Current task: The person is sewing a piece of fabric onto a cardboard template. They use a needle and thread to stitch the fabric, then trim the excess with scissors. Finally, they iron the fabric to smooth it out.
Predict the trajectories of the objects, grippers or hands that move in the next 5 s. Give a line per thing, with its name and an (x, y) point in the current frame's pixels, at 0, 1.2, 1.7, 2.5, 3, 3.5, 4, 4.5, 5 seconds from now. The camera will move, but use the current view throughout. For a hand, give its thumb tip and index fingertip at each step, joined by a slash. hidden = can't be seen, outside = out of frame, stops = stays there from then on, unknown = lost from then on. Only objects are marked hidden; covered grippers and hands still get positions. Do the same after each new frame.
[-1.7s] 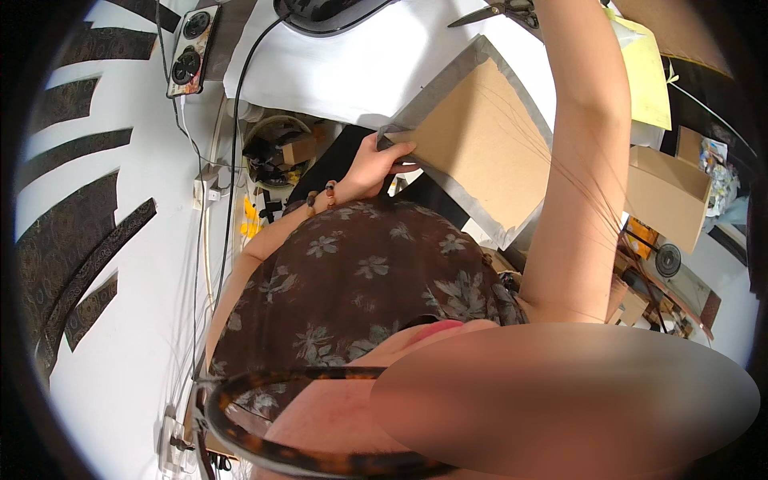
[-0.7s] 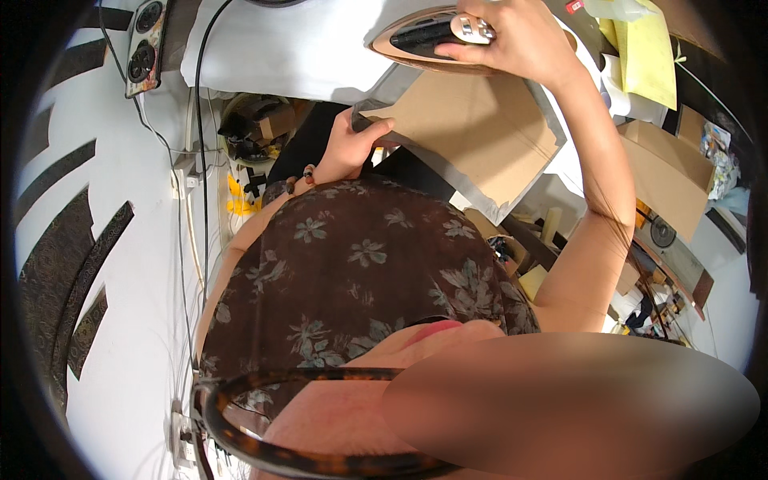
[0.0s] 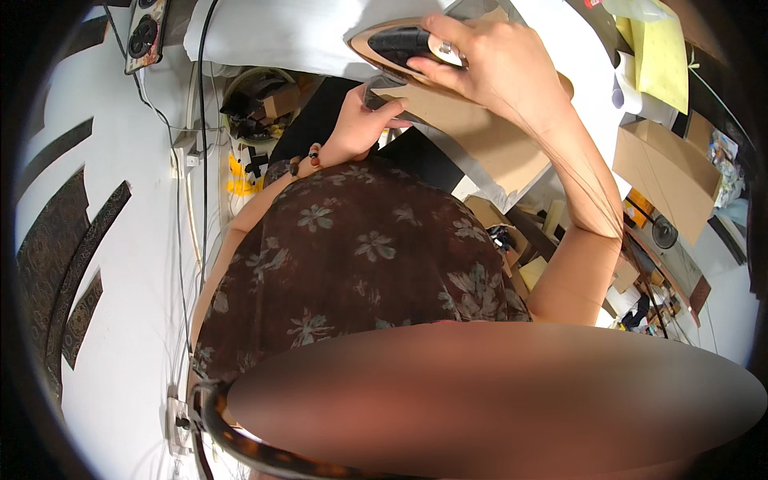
cardboard panel with gray fabric edging: (474, 122) (480, 118) (473, 111) (495, 100) (569, 137) (528, 165) (443, 87) (464, 101) (463, 97)
black and copper iron: (432, 56) (432, 70) (470, 56) outside outside stops
left hand: (402, 101)/(406, 88) (404, 109)/(406, 96) (408, 102)/(411, 86) (427, 95)/(404, 61) (512, 125)/(527, 83) (496, 121)/(517, 99) (403, 8)/outside outside outside
right hand: (420, 68)/(434, 31) (434, 92)/(439, 59) (486, 62)/(496, 11) unknown

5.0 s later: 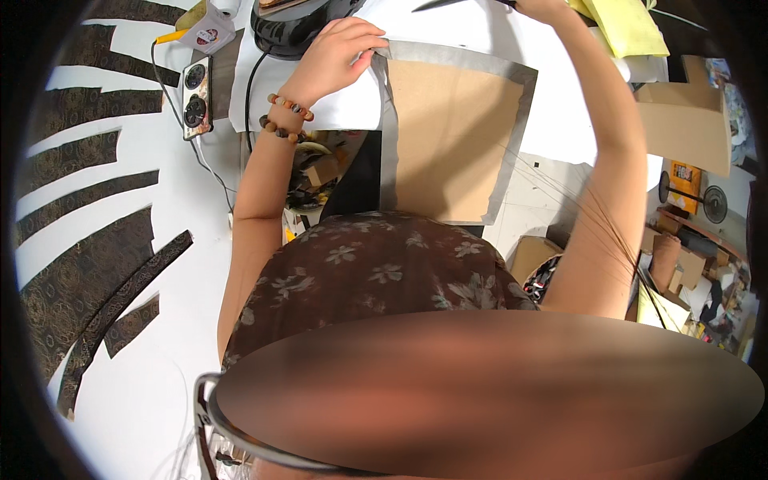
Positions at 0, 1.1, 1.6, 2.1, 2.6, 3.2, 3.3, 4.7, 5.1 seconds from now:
cardboard panel with gray fabric edging: (451, 132) (464, 134) (466, 126) (469, 127) (466, 136) stops
black-handled scissors: (462, 2) (434, 134) (451, 126) (443, 101) (437, 102) (444, 99) (444, 98) (453, 94) (460, 92)
left hand: (371, 51)/(386, 45) (392, 50)/(406, 45) (396, 44)/(406, 35) (414, 33)/(415, 30) (419, 28)/(419, 28) (421, 29)/(421, 29) (421, 29)/(420, 29) (418, 26)/(419, 24) (419, 23)/(419, 22)
right hand: outside (457, 168)/(422, 170) (431, 170)/(449, 152) (432, 154)/(455, 132) (434, 147)/(458, 127) (439, 146)/(460, 125) (440, 146)/(460, 125) (457, 145)/(471, 121) (471, 143)/(480, 122)

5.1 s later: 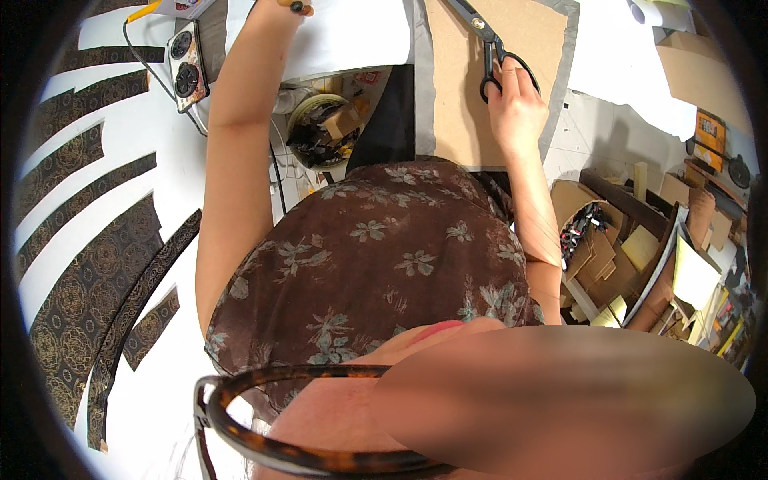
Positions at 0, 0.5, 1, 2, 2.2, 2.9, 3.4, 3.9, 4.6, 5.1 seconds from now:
cardboard panel with gray fabric edging: (494, 74) (493, 67) (493, 65) (491, 66) (493, 67) (516, 69) (519, 107) (544, 136) (528, 132) (538, 132)
black-handled scissors: (481, 25) outside outside outside outside outside outside hidden hidden hidden
left hand: outside outside outside outside outside (456, 18)/outside (411, 130)/(575, 36) (564, 236)/(591, 177) (556, 114)/(549, 117) (560, 120)/(552, 123)
right hand: (497, 83)/(506, 60) outside outside outside outside (595, 61)/(591, 57) (620, 59)/(606, 41) (606, 67)/(579, 41) (588, 132)/(558, 123) (553, 139)/(551, 154)

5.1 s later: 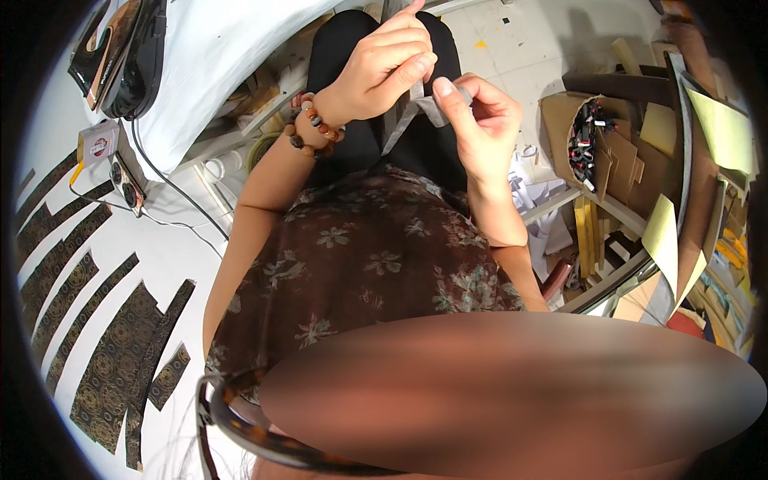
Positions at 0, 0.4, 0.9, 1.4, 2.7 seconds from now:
cardboard panel with gray fabric edging: (406, 90) (411, 99) (421, 101) (438, 107) (443, 111)
left hand: (427, 59)/(421, 68) (433, 71)/(418, 79) (443, 88)/(428, 82) (455, 98)/(441, 91) (466, 95)/(449, 90)
right hand: (433, 87)/(443, 107) (449, 107)/(462, 134) (452, 111)/(457, 136) (456, 107)/(461, 126) (492, 95)/(477, 89)

